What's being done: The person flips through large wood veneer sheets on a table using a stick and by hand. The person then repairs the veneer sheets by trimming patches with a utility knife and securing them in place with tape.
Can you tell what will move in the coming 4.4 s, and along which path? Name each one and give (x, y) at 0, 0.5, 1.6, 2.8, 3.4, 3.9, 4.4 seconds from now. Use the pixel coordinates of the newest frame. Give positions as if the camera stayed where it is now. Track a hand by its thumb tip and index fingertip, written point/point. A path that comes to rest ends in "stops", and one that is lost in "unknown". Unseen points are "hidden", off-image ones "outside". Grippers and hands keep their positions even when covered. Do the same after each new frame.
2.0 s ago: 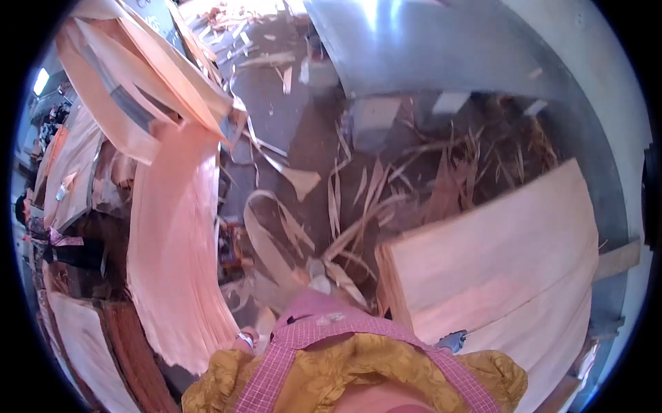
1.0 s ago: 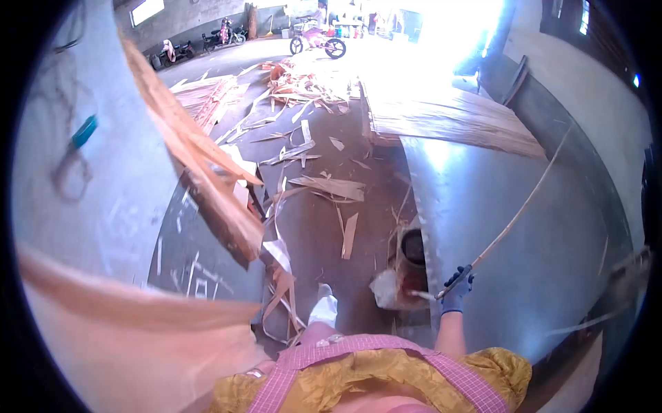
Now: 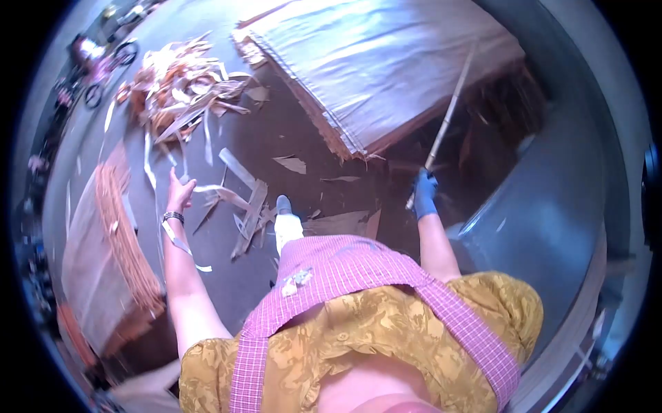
long bamboo stick: (451, 108) (367, 63) (361, 43) (350, 41) (338, 39) hidden hidden
large split veneer sheet: (383, 62) (383, 62) (370, 47) (364, 29) (353, 30) (337, 16) outside
utility knife: (412, 200) (361, 126) (375, 128) hidden hidden hidden hidden
left hand: (194, 179)/(175, 168) (314, 109)/(312, 115) (295, 68)/(289, 72) (292, 63)/(288, 67) (283, 65)/(287, 56) (288, 57)/(286, 60) (286, 16)/(286, 20)
right hand: (424, 168)/(419, 176) (338, 111)/(347, 116) (363, 116)/(367, 120) (328, 51)/(331, 53) (331, 46)/(339, 47) (309, 24)/(311, 25) (303, 20)/(305, 25)

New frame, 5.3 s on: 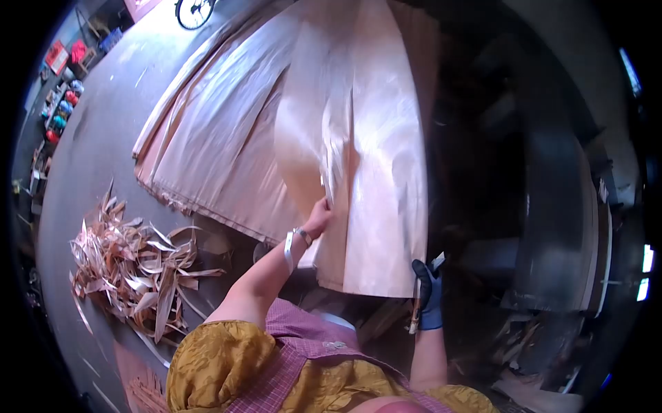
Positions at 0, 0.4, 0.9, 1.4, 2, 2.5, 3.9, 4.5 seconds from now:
large split veneer sheet: (352, 155) (510, 220) (598, 237) (597, 243) (578, 220) (576, 214) (570, 221) (577, 224)
utility knife: (424, 289) (503, 346) (570, 328) (579, 309) (561, 296) hidden hidden hidden
left hand: (344, 210)/(342, 204) (492, 272)/(488, 263) (574, 264)/(571, 258) (585, 244)/(581, 239) (559, 243)/(554, 242) (549, 253)/(545, 254) (534, 256)/(528, 256) (539, 257)/(534, 256)
right hand: (418, 265)/(423, 258) (505, 326)/(505, 321) (575, 310)/(574, 304) (584, 294)/(582, 289) (567, 282)/(563, 284) (561, 286)/(559, 292) (569, 296)/(566, 300) (572, 295)/(567, 300)

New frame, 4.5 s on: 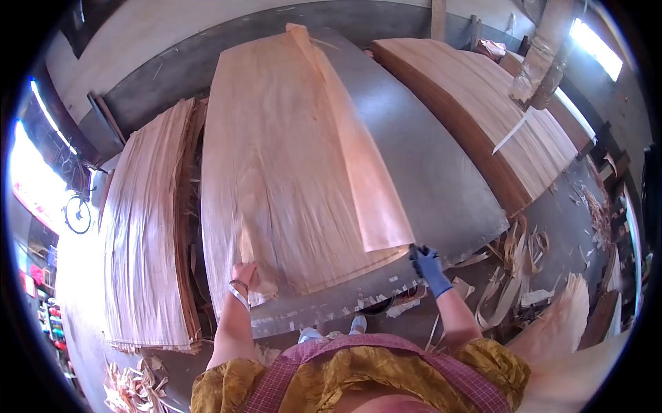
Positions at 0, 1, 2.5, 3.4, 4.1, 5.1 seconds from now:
long bamboo stick: hidden (432, 211) (437, 178) (383, 167) hidden hidden
large split veneer sheet: (295, 165) (323, 170) (425, 157) (328, 159) stops
left hand: (256, 263)/(251, 267) (379, 242)/(370, 222) (454, 201)/(447, 194) (268, 319)/(267, 318) outside (219, 409)/(225, 410)
right hand: (413, 247)/(413, 259) (460, 296)/(463, 304) (510, 258)/(511, 264) (405, 243)/(419, 229) (368, 252)/(379, 233) (289, 330)/(293, 321)

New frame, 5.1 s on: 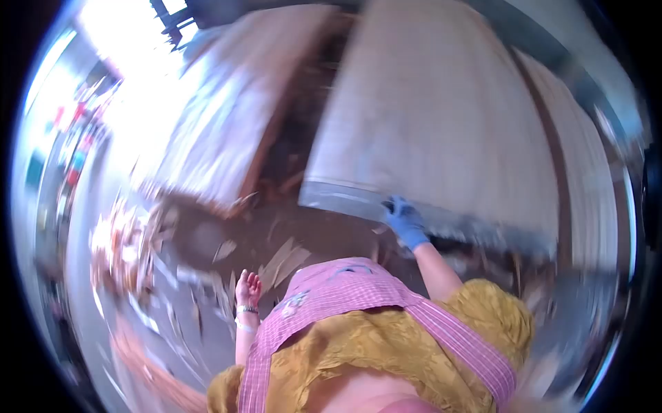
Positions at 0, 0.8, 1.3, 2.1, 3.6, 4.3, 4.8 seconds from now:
utility knife: hidden hidden (464, 338) hidden hidden (480, 214) (424, 75)
veneer patch piece: hidden hidden hidden hidden (543, 320) (484, 158) (396, 104)
left hand: (242, 270)/(247, 273) (446, 263)/(443, 264) (518, 279)/(517, 277) (543, 250)/(549, 237) (527, 319)/(528, 320) (486, 53)/(492, 60) (378, 24)/(389, 33)
right hand: (386, 210)/(392, 204) (401, 350)/(400, 351) (463, 340)/(462, 342) (476, 331)/(474, 331) (552, 339)/(553, 332) (466, 208)/(473, 202) (415, 64)/(416, 75)

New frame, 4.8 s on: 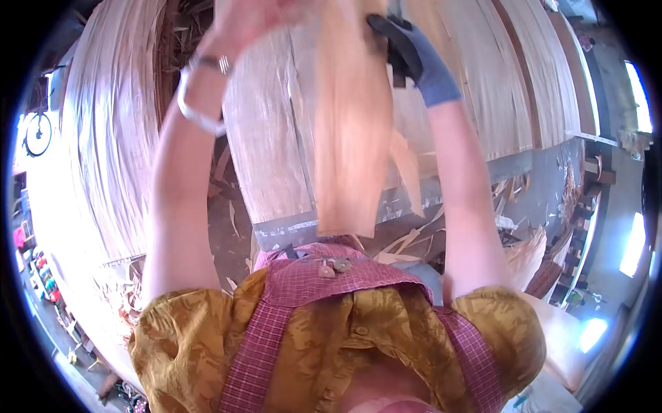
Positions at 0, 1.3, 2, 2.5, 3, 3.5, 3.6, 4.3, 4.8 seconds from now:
utility knife: (396, 41) (357, 136) (370, 142) (372, 142) (373, 134) (325, 79) (323, 76) (329, 186) (338, 96)
veneer patch piece: (354, 119) (328, 145) (337, 144) (338, 147) (340, 137) (317, 128) (314, 127) (331, 137) (338, 143)
left hand: outside (297, 107)/(291, 110) (318, 101)/(309, 106) (321, 102)/(312, 105) (324, 114)/(325, 92) (309, 86)/(316, 65) (307, 81)/(317, 61) (327, 92)/(320, 67) (326, 92)/(321, 56)
right hand: (375, 22)/(375, 38) (346, 146)/(355, 133) (357, 149)/(369, 141) (359, 150)/(371, 141) (367, 144)/(381, 130) (322, 86)/(330, 85) (319, 84)/(329, 83) (326, 194)/(336, 185) (341, 105)/(349, 95)

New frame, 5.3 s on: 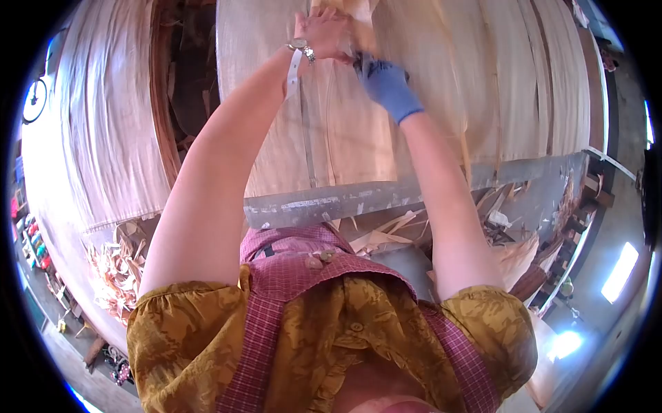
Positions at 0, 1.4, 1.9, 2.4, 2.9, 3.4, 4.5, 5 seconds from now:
utility knife: (357, 60) (531, 38) (345, 83) (361, 111) (403, 23) (394, 43) (377, 69) (390, 131)
veneer patch piece: (354, 119) (350, 114) (350, 113) (357, 99) (355, 117) (355, 117) (365, 132) (354, 109)
white tape strip: hidden hidden hidden (351, 169) (374, 32) (361, 44) (342, 35) (342, 35)
left hand: (343, 60)/(347, 17) (344, 59)/(329, 6) (349, 64)/(334, 10) (346, 59)/(335, 9) (344, 55)/(317, 10) (343, 56)/(343, 24) (368, 100)/(371, 80) (370, 150)/(382, 128)
right hand: (360, 67)/(366, 56) (519, 38)/(525, 46) (337, 85)/(322, 91) (349, 131)/(340, 133) (390, 32)/(384, 39) (381, 52)/(381, 59) (382, 77)/(393, 73) (383, 143)/(392, 139)

